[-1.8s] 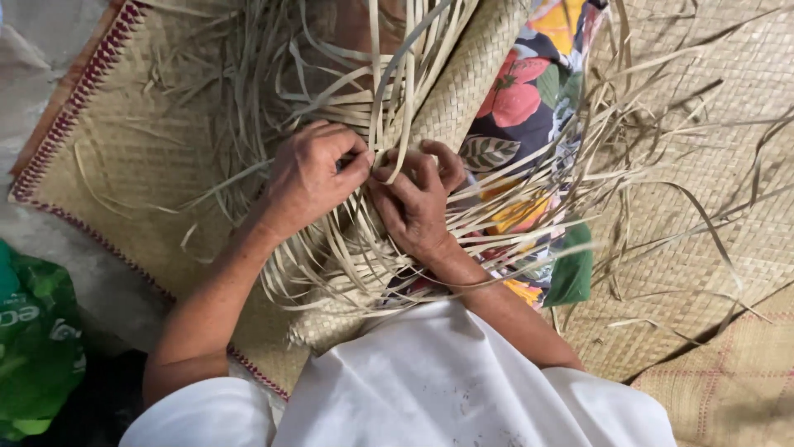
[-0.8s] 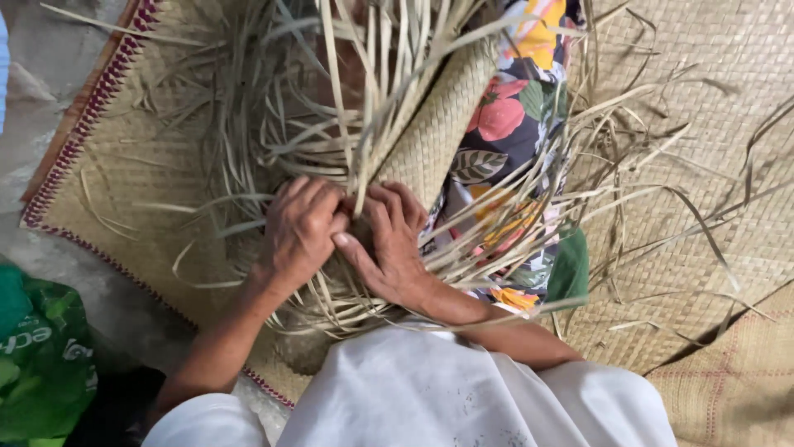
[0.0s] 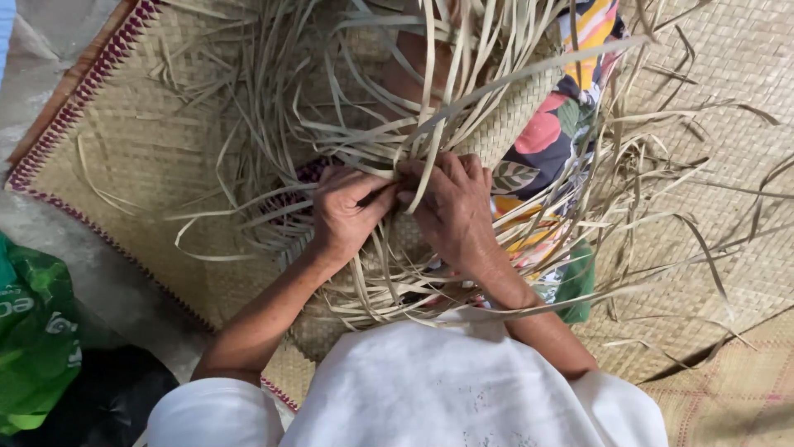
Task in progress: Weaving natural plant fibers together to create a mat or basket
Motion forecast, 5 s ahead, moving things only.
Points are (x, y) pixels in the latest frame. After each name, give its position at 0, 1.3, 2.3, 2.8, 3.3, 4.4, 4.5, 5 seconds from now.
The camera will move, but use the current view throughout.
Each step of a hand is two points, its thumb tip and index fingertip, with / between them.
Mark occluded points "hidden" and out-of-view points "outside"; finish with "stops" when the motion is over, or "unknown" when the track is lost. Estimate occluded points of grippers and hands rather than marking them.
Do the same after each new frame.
partly woven rolled straw mat with loose strands: (428, 205) (445, 215) (448, 213) (442, 211) (435, 214) (439, 218) stops
left hand: (398, 184)/(399, 179) (421, 207)/(387, 201) (403, 193)/(398, 193) (402, 184)/(393, 183) (403, 178)/(399, 182) (417, 183)/(412, 178) (418, 181)/(416, 178) (419, 185)/(415, 187)
right hand: (399, 196)/(402, 165) (646, 254)/(608, 236) (424, 217)/(434, 215) (432, 195)/(445, 194) (417, 199)/(424, 176) (443, 182)/(449, 166) (432, 184)/(435, 173) (435, 187)/(450, 188)

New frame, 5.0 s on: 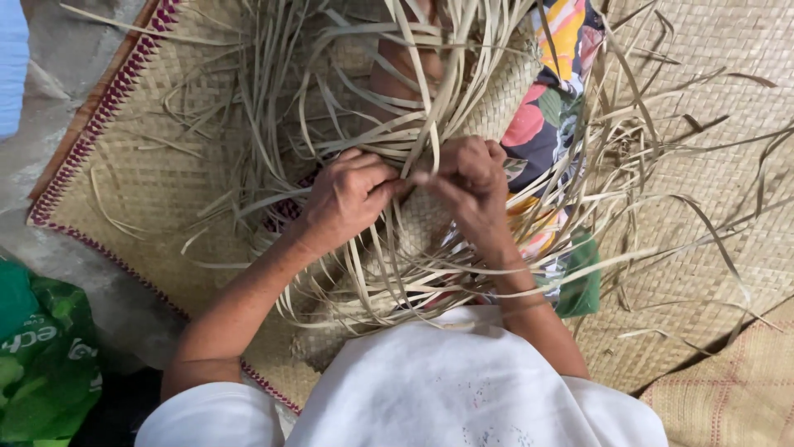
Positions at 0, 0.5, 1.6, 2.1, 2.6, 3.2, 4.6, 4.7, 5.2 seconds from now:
partly woven rolled straw mat with loose strands: (424, 214) (425, 208) (423, 214) (441, 211) (441, 208) (426, 209) stops
left hand: (401, 182)/(397, 184) (404, 178)/(389, 181) (403, 175)/(399, 167) (417, 230)/(403, 221) (392, 176)/(383, 174) (387, 181)/(386, 180) (396, 182)/(396, 186) (399, 185)/(395, 186) (408, 175)/(407, 166)
right hand: (413, 181)/(429, 181) (681, 327)/(696, 333) (403, 183)/(416, 173) (776, 305)/(786, 305) outside (418, 197)/(420, 186) (414, 206)/(415, 198) (427, 186)/(429, 185) (414, 177)/(419, 166)

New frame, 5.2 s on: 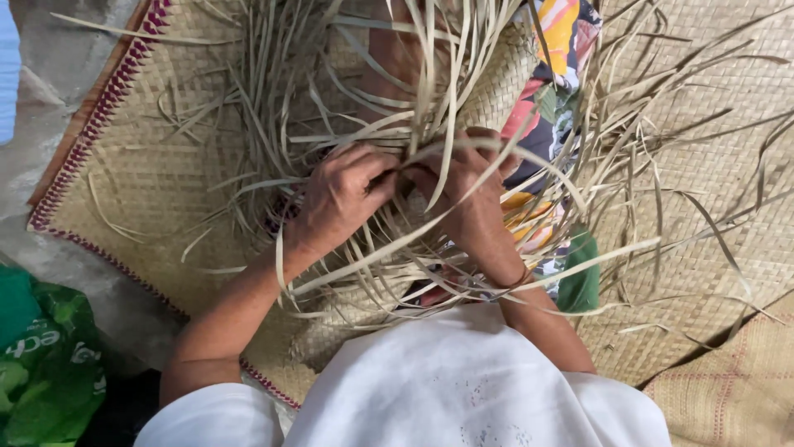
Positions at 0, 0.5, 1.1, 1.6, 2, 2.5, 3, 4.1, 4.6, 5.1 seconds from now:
partly woven rolled straw mat with loose strands: (422, 205) (420, 205) (424, 203) (425, 209) (428, 208) (435, 196) (433, 198) (428, 202) (426, 205) (445, 203)
left hand: (401, 173)/(400, 164) (402, 175)/(397, 176) (367, 182)/(360, 173) (357, 182)/(348, 164) (417, 180)/(380, 180) (415, 164)/(398, 161) (413, 163)/(399, 164) (422, 166)/(413, 162) (414, 173)/(395, 163) (445, 267)/(467, 268)
right hand: (407, 175)/(412, 164) (417, 193)/(418, 185) (600, 294)/(612, 304) (557, 342)/(578, 370) (628, 339)/(608, 321) (321, 272)/(297, 267) (444, 202)/(442, 199) (423, 193)/(416, 159) (425, 180)/(434, 164) outside

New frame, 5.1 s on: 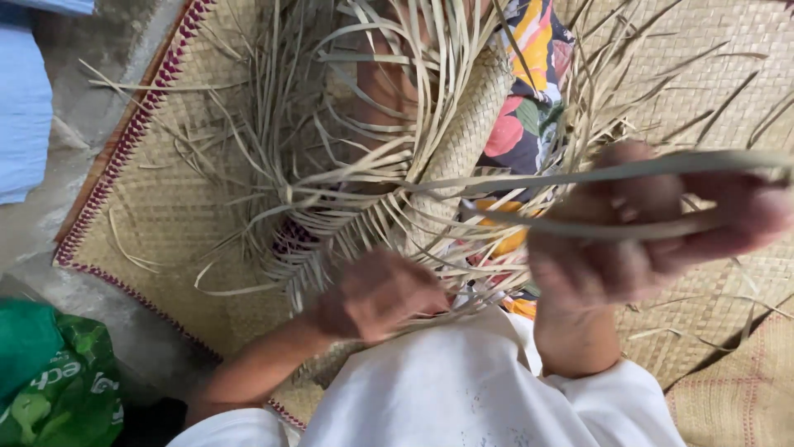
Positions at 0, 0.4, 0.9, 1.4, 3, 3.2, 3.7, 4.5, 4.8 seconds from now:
partly woven rolled straw mat with loose strands: (419, 214) (439, 254) (425, 230) (420, 227) (415, 223) stops
left hand: (432, 276)/(452, 275) (404, 218)/(397, 222) (374, 199)/(380, 198) (392, 198)/(388, 200) (406, 191)/(398, 183) stops
right hand: (753, 231)/(746, 191) (523, 170)/(503, 149) (468, 192)/(484, 150) (403, 199)/(408, 192) (431, 201)/(445, 189) (403, 193)/(426, 177) (411, 249)/(428, 236) (422, 203)/(419, 192) (410, 198)/(405, 177)

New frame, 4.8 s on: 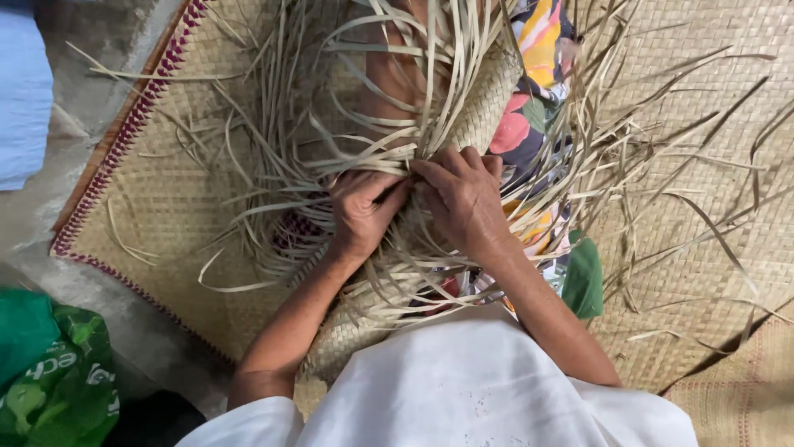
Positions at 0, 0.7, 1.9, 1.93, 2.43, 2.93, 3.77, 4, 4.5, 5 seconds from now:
left hand: (412, 177)/(408, 175) (416, 209)/(405, 210) (412, 179)/(405, 183) (410, 175)/(405, 184) (411, 182)/(402, 189) (415, 170)/(415, 166) (416, 174)/(402, 178) (419, 172)/(404, 187) (415, 173)/(412, 170) (410, 169)/(400, 176)

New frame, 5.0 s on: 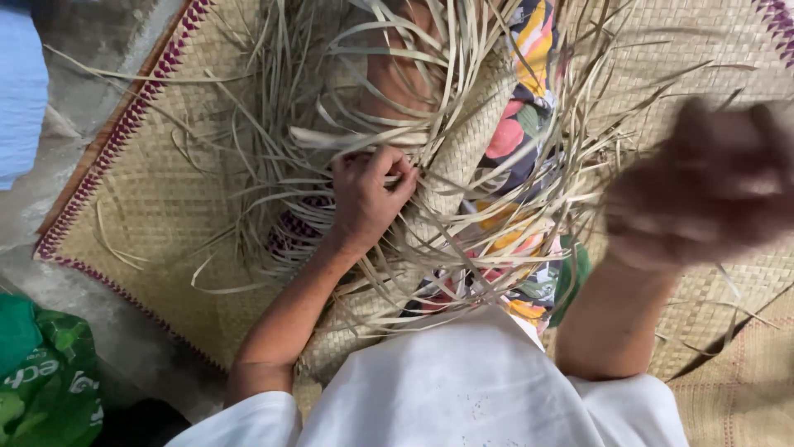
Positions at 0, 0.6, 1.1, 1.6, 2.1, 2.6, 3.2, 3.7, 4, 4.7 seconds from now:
partly woven rolled straw mat with loose strands: (424, 214) (452, 236) (428, 214) stops
left hand: (410, 168)/(401, 174) (427, 173)/(418, 173) (408, 181)/(400, 180) (414, 173)/(404, 182) (413, 173)/(408, 173) (418, 173)/(408, 177) (424, 176)/(408, 180) (419, 162)/(408, 168) (425, 168)/(416, 166) (431, 165)/(420, 164)
right hand: (676, 147)/(731, 152) (660, 224)/(547, 111) (462, 144)/(466, 127) (428, 174)/(444, 169) (419, 211)/(427, 201) (444, 190)/(455, 189) (440, 203)/(449, 199) (450, 130)/(452, 123) (443, 174)/(442, 162) (434, 189)/(463, 189)

